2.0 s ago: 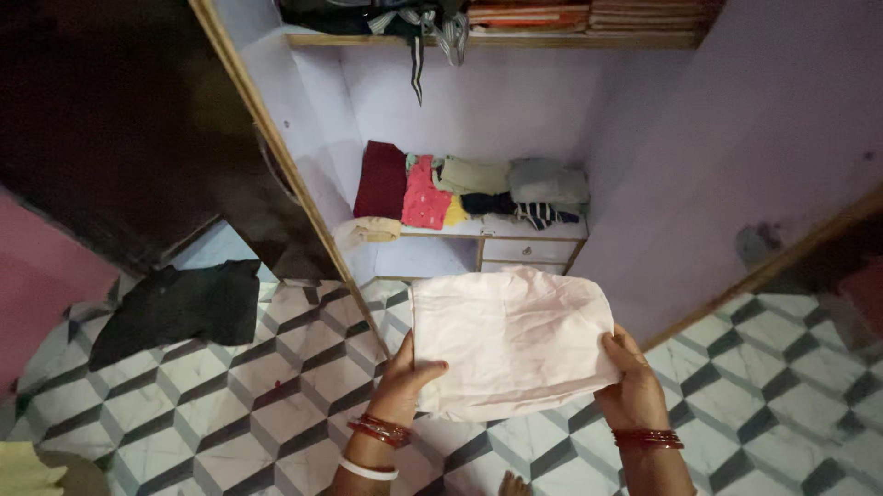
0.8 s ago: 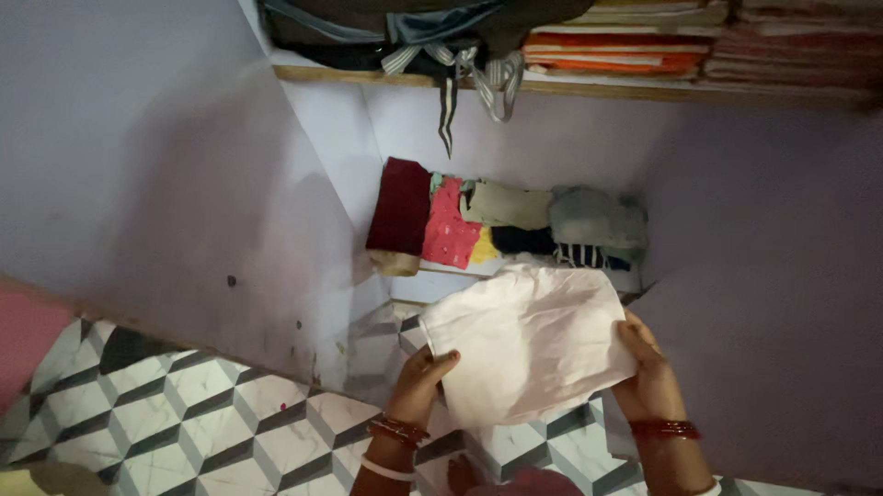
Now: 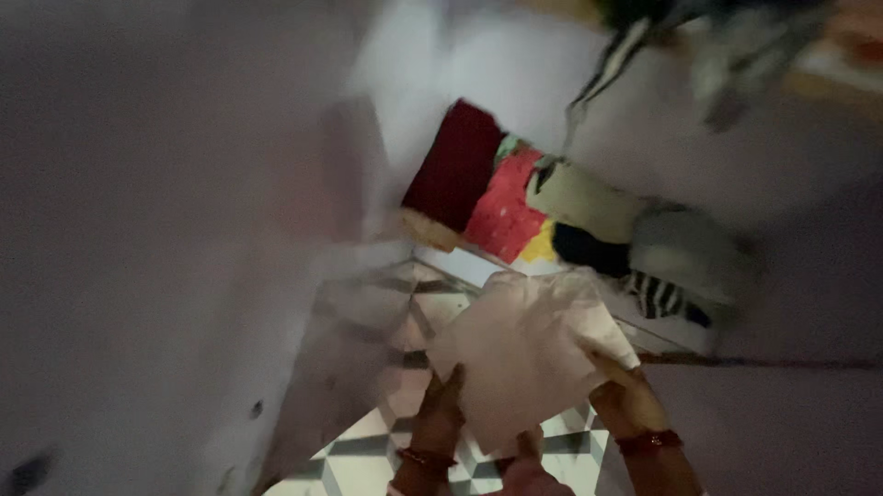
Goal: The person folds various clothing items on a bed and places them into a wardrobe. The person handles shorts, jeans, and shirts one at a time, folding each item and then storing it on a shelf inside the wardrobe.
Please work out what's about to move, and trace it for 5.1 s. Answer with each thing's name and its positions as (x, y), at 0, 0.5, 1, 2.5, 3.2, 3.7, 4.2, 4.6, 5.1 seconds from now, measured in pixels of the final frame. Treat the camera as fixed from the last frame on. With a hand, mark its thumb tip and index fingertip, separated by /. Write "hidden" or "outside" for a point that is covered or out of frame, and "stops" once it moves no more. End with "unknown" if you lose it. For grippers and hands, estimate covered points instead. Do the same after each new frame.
folded pale pink garment: (531, 353) (537, 276) (516, 221) (511, 201) stops
left hand: (454, 364)/(454, 359) (478, 322)/(479, 324) (509, 239)/(468, 224) (501, 301)/(493, 276) (530, 436)/(516, 395) outside outside outside outside
right hand: (596, 347)/(581, 330) (572, 314)/(571, 297) (547, 257)/(553, 241) (508, 301)/(506, 275) (561, 435)/(561, 383) outside outside outside outside

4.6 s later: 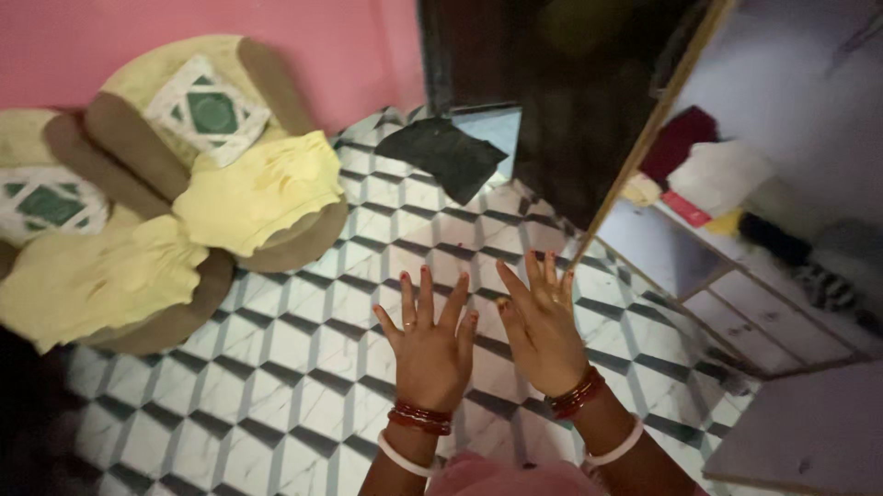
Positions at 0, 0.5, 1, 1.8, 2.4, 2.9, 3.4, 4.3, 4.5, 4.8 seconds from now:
left hand: (472, 316)/(464, 277) (328, 347)/(314, 309) (210, 314)/(191, 283) outside outside outside outside outside outside outside
right hand: (505, 305)/(502, 265) (356, 329)/(343, 289) (233, 299)/(218, 262) outside outside outside outside outside outside outside

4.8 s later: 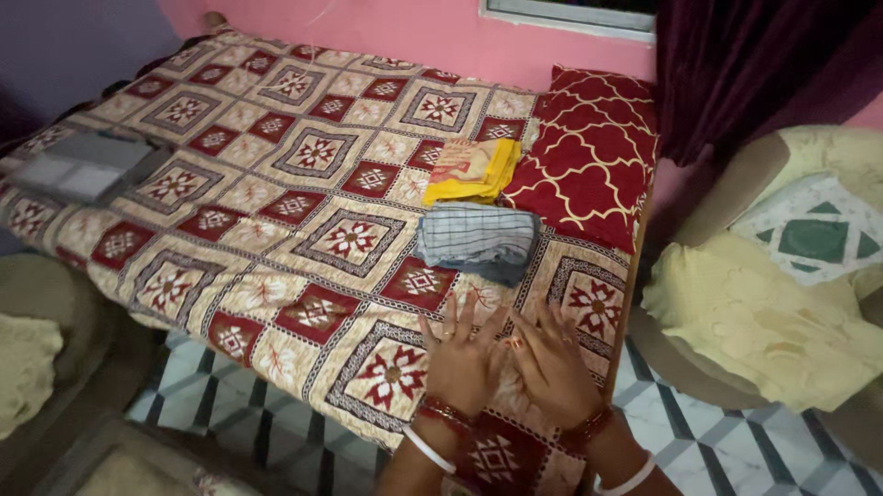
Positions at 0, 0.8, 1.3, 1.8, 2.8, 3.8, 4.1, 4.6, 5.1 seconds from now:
folded grey checked cloth: (477, 236) (477, 236) (483, 248) (473, 236) (468, 279) (385, 377) (323, 433) outside outside
left hand: (504, 348)/(501, 304) (467, 279)/(474, 256) (481, 260)/(487, 249) (468, 258)/(470, 243) (400, 267)/(413, 259) (281, 414)/(298, 403) outside/(222, 478) outside outside
right hand: (519, 346)/(516, 311) (498, 284)/(507, 274) (532, 274)/(547, 279) (508, 238)/(514, 232) (549, 275)/(536, 264) (468, 337)/(450, 336) (412, 367)/(390, 373) (328, 438)/(307, 436) outside

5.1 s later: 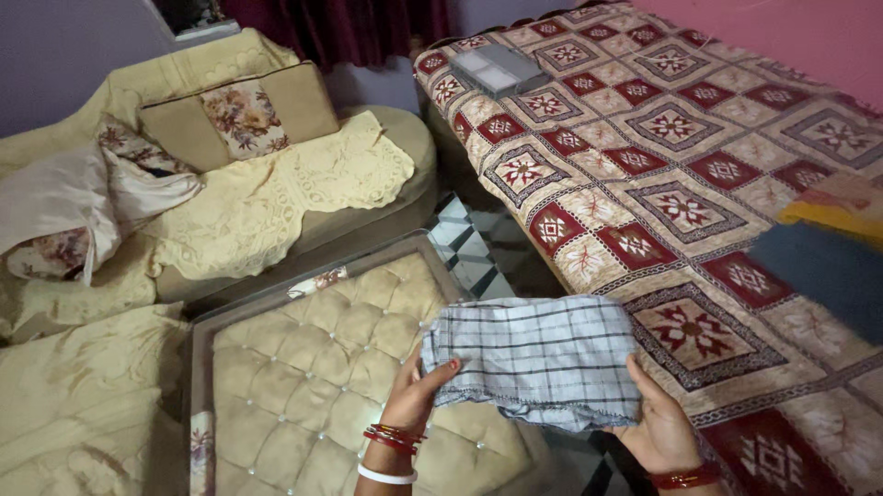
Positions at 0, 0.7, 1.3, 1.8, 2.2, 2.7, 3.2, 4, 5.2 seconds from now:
folded grey checked cloth: (534, 358) (613, 455) outside outside outside hidden hidden hidden hidden
left hand: (454, 364)/(452, 331) (516, 426)/(524, 385) outside outside outside outside unknown
right hand: (632, 360)/(607, 345) outside/(717, 472) outside outside outside unknown

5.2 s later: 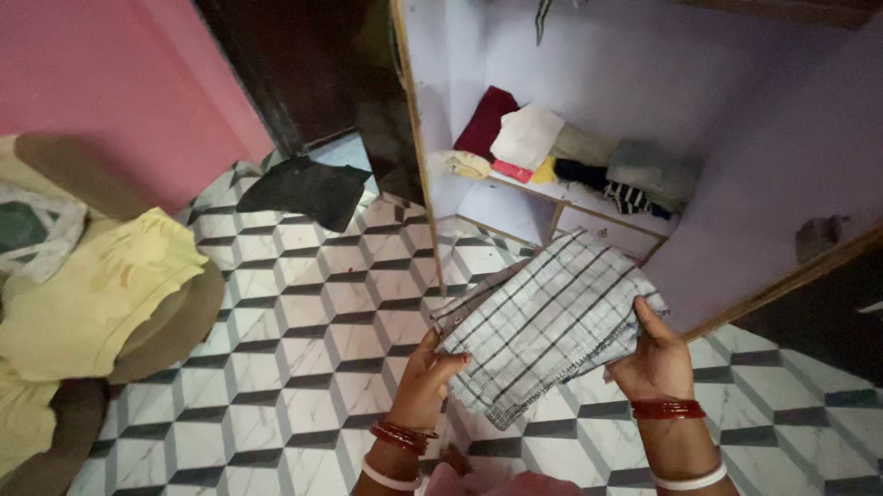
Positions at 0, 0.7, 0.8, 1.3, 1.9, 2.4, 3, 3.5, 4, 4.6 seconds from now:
folded grey checked cloth: (545, 325) (565, 199) (565, 192) (580, 151) (577, 131) (553, 165) (570, 181) (562, 168) (560, 166) (566, 155)
left hand: (463, 357)/(463, 319) (489, 231)/(498, 242) (491, 225)/(500, 233) (512, 202)/(508, 200) (526, 186)/(525, 182) (512, 217)/(510, 211) (544, 231)/(543, 232) (553, 186)/(548, 188) (567, 185)/(547, 163) (552, 202)/(544, 181)
right hand: (641, 300)/(620, 285) (649, 187)/(630, 182) (647, 181)/(627, 177) (647, 129)/(629, 130) (636, 110)/(617, 117) (608, 154)/(592, 163) (607, 186)/(600, 193) (586, 180)/(587, 188) (575, 160)/(582, 166) (567, 185)/(574, 175)

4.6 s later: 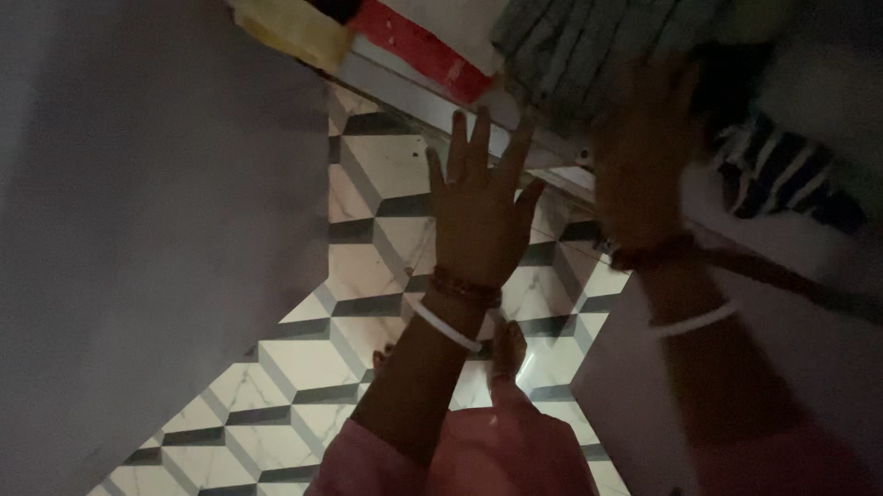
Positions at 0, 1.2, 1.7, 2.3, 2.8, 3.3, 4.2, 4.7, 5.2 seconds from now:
left hand: (538, 185)/(524, 118) outside unknown
right hand: (600, 110)/(631, 61) outside unknown

